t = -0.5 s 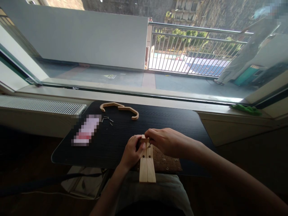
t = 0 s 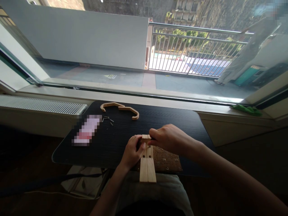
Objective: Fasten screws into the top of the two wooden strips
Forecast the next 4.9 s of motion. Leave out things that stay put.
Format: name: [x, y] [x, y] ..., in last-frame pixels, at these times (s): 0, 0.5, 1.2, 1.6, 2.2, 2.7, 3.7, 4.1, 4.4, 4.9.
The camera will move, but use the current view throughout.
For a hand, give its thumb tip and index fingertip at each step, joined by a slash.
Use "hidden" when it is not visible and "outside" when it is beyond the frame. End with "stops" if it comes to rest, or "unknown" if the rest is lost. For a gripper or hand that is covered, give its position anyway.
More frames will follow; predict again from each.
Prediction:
right hand: [148, 142]/[155, 139] [146, 141]/[160, 141] [152, 141]/[151, 140] [152, 141]/[155, 141] [148, 141]/[159, 142] [146, 136]/[158, 142] [155, 141]/[155, 143] [152, 141]/[155, 141] [150, 140]/[157, 138] [146, 136]/[160, 140]

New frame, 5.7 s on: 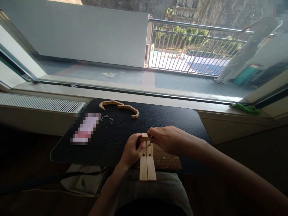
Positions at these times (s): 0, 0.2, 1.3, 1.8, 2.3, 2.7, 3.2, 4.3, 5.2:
left hand: [143, 141]/[145, 139] [143, 141]/[144, 138] [143, 141]/[144, 137] [143, 141]/[144, 138] [143, 142]/[144, 138] [143, 142]/[144, 138] [143, 141]/[145, 138] [146, 147]/[145, 137] [143, 143]/[146, 136]
right hand: [153, 139]/[153, 141] [151, 139]/[154, 140] [147, 134]/[160, 139] [150, 137]/[151, 137] [150, 140]/[152, 141] [147, 138]/[153, 138] [146, 137]/[155, 136] [150, 139]/[152, 142] [149, 140]/[153, 141]

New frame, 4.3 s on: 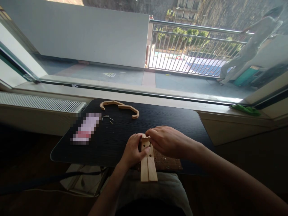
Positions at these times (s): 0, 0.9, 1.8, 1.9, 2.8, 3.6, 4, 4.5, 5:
right hand: [150, 139]/[152, 142] [150, 140]/[153, 141] [146, 138]/[159, 140] [146, 136]/[159, 140] [153, 141]/[149, 141] [151, 142]/[148, 140] [148, 141]/[151, 140] [148, 142]/[154, 141] [149, 142]/[148, 144]

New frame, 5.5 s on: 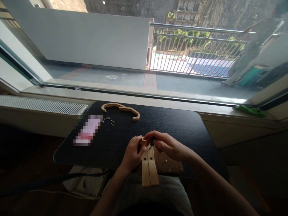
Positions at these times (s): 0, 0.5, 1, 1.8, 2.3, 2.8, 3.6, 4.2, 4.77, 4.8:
right hand: [154, 143]/[144, 141] [153, 141]/[145, 140] [152, 140]/[146, 134] [147, 144]/[153, 144] [145, 140]/[157, 145] [150, 135]/[156, 138] [154, 145]/[148, 141] [154, 146]/[149, 142] [153, 145]/[152, 141] [153, 145]/[152, 141]

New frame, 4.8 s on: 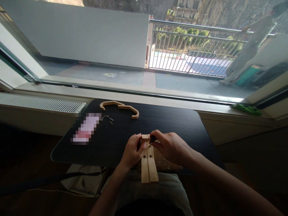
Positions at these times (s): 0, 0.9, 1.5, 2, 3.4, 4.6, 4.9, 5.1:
left hand: [144, 142]/[145, 138] [144, 143]/[145, 137] [144, 143]/[145, 137] [144, 142]/[145, 138] [143, 143]/[144, 138] [107, 126]/[109, 125] [99, 124]/[102, 121] [97, 122]/[101, 119]
right hand: [153, 143]/[152, 139] [160, 139]/[146, 132] [156, 140]/[149, 139] [156, 138]/[149, 137] [152, 138]/[155, 138] [152, 139]/[160, 148] stops

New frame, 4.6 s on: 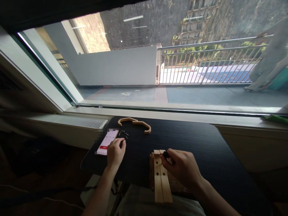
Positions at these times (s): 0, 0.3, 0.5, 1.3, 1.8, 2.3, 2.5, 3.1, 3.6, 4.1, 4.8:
stubby black-handled screwdriver: [166, 155] [166, 155] [167, 157] [167, 157] [168, 156] [167, 155] [168, 155] [167, 154] [167, 153] [169, 152] [183, 164]
left hand: [124, 141]/[125, 140] [117, 138]/[120, 136] [116, 137]/[119, 134] [119, 134]/[122, 135] [121, 135]/[122, 135] [122, 134]/[123, 136] [122, 133]/[123, 135] [125, 132]/[126, 131] [129, 135]/[129, 134] [137, 144]/[137, 142] [147, 183]/[147, 185]
right hand: [163, 154]/[171, 165] [164, 155]/[172, 165] [164, 156]/[173, 166] [164, 156]/[174, 166] [164, 156]/[173, 165] [164, 154]/[175, 164] [164, 155]/[175, 165] [165, 154]/[174, 164] [165, 153]/[163, 151] [167, 152]/[167, 155] [181, 157]/[187, 167]

